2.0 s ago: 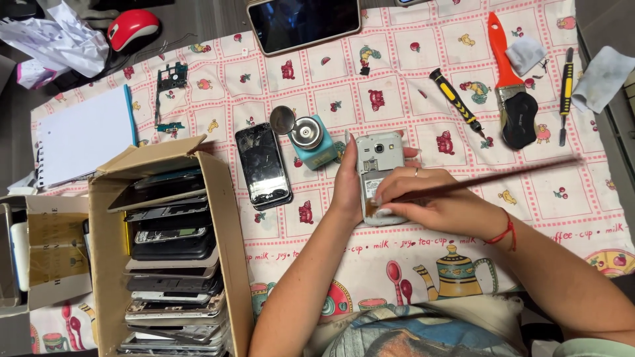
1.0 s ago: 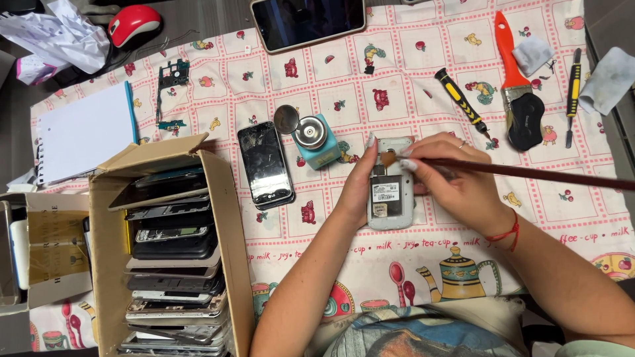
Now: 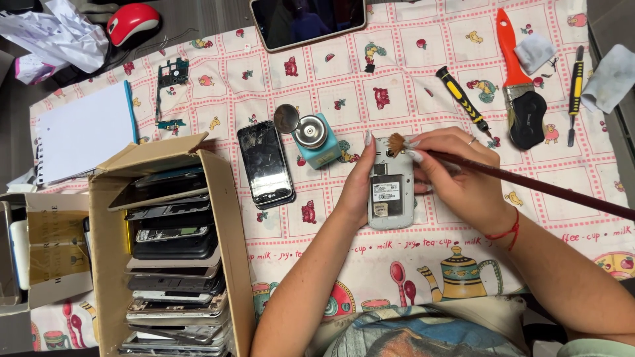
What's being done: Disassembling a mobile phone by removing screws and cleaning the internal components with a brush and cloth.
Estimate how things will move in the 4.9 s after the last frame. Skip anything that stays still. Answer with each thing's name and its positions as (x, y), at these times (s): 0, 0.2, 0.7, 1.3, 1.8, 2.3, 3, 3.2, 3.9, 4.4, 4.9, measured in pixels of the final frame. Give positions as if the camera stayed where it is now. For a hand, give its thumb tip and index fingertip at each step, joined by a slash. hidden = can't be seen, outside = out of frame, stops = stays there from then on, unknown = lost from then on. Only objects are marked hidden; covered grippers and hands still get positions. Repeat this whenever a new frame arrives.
long thin paintbrush with dark red handle: (513, 178) (506, 191) (504, 166) (503, 175) (502, 171) (489, 151) (490, 230) (495, 203) (445, 169) (416, 186) (468, 198)
left hand: (373, 141)/(419, 154) (373, 138)/(410, 147) (373, 127)/(415, 144) (378, 132)/(398, 137) (369, 133)/(408, 139) (352, 132)/(404, 132) (352, 135)/(401, 132) (354, 135)/(403, 135) (353, 137)/(405, 137) (351, 139)/(402, 137) (349, 138)/(399, 131)
right hand: (414, 151)/(413, 149) (402, 168)/(398, 166) (402, 177)/(399, 173) (402, 176)/(398, 172) (405, 172)/(403, 168) (396, 182)/(400, 184) (383, 198)/(381, 196) (389, 190)/(387, 189) (390, 201)/(396, 202) (386, 205)/(392, 207) (382, 212)/(385, 212)

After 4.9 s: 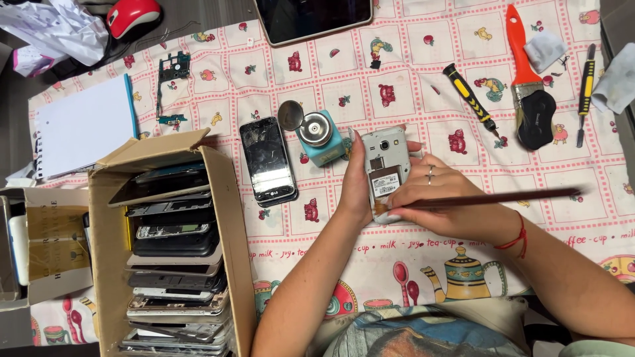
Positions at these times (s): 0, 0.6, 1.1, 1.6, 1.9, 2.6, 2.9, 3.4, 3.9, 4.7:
white smartphone with back cover removed: (389, 175) (390, 175) (387, 173) (390, 176) (393, 178) (412, 208) (412, 220) (397, 211) (399, 219) (399, 219)
long thin paintbrush with dark red handle: (479, 199) (485, 247) (440, 144) (576, 45) (572, 74) stops
black and yellow precision screwdriver: (471, 99) (471, 99) (471, 99) (471, 99) (471, 99) (490, 78) (502, 65) (453, 112) (445, 124) (448, 119)
left hand: (354, 135)/(405, 128) (357, 135)/(407, 134) (354, 134)/(404, 129) (357, 133)/(407, 134) (364, 134)/(411, 138) (408, 165)/(424, 165) (419, 189)/(407, 175) (401, 192)/(379, 172) (384, 163)/(374, 172) (382, 161)/(374, 170)
right hand: (388, 211)/(390, 211) (387, 203)/(387, 202) (398, 210)/(399, 211) (546, 81)/(564, 81) (570, 98)/(596, 111) (490, 101)/(502, 106) (489, 93)/(493, 91) (419, 139)/(418, 129) (412, 145)/(414, 138) (415, 143)/(419, 136)

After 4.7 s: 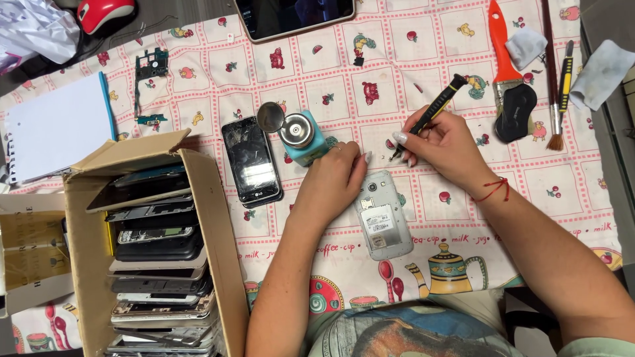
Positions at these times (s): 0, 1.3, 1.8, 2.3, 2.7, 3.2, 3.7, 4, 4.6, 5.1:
black and yellow precision screwdriver: (430, 115) (416, 126) (418, 131) (420, 131) (421, 131) (422, 132) (413, 145) (410, 155) (405, 156) (402, 174)
left hand: (365, 158)/(358, 167) (370, 161)/(359, 170) (371, 161)/(358, 170) (369, 160)/(358, 169) (370, 161)/(357, 169) (371, 161)/(358, 170) (369, 160)/(359, 169) (372, 166)/(360, 172) (371, 198)/(377, 175) (377, 198)/(381, 181)
right hand: (399, 139)/(402, 132) (396, 154)/(399, 142) (394, 157)/(395, 147) (394, 158)/(395, 146) (394, 159)/(395, 147) (395, 160)/(395, 149) (390, 166)/(390, 154) (383, 171)/(393, 161) (400, 171)/(390, 156) (401, 190)/(385, 170)

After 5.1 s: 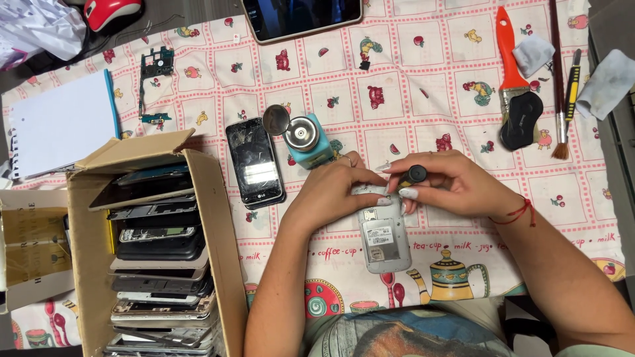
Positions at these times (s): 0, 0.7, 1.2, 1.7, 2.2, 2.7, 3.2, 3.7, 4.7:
right hand: (406, 195)/(389, 175) (403, 190)/(407, 170) (400, 188)/(405, 170) (400, 187)/(390, 172) (399, 189)/(394, 166) (394, 194)/(402, 171) (402, 186)/(400, 171) (405, 187)/(392, 171) (392, 191)/(398, 166)

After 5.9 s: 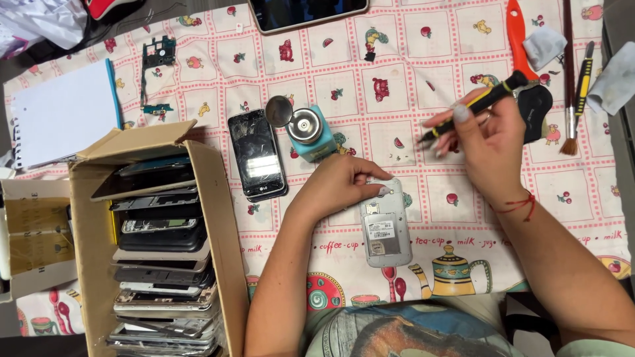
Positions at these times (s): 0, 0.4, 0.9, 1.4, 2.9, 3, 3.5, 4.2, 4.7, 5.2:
black and yellow precision screwdriver: (471, 108) (449, 114) (439, 121) (445, 119) (415, 159) (414, 159) (405, 164) (398, 157) (392, 164) (391, 181)
left hand: (381, 191)/(388, 180) (376, 190)/(386, 178) (377, 190)/(387, 178) (377, 190)/(386, 178) (370, 216)/(367, 185) (370, 216)/(367, 186) (370, 215)/(367, 186) (354, 258)/(357, 239) (196, 21)/(185, 23) outside
right hand: (457, 111)/(464, 111) (428, 123)/(435, 114) (415, 132)/(420, 124) (424, 128)/(429, 123) (397, 172)/(398, 161) (395, 173)/(396, 162) (387, 178)/(392, 168) (393, 177)/(382, 169) (382, 181)/(372, 164) (379, 195)/(382, 188)

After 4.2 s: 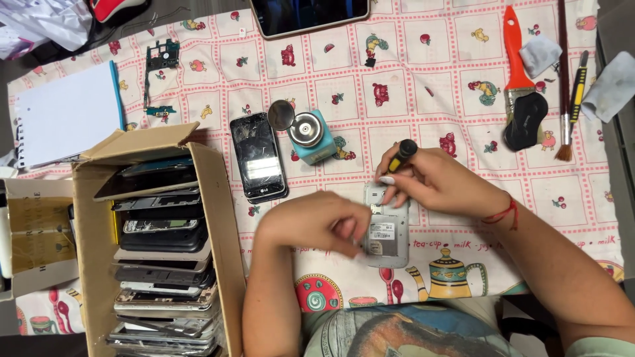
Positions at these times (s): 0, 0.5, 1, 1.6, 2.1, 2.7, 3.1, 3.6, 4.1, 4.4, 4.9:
black and yellow precision screwdriver: (396, 162) (391, 169) (390, 185) (392, 177) (393, 178) (392, 181) (392, 183) (392, 183) (394, 165) (403, 167) (385, 170)
left hand: (352, 259)/(356, 241) (203, 28)/(193, 30) outside outside outside (305, 9)/outside (307, 21)/outside outside unknown
right hand: (391, 181)/(380, 173) (380, 185)/(371, 168) (377, 199)/(380, 191) (380, 190)/(380, 186) (380, 189)/(379, 186) (380, 191)/(379, 188) (381, 192)/(380, 189) (381, 191)/(381, 191) (384, 181)/(384, 173) (384, 185)/(385, 173) (384, 184)/(391, 182)

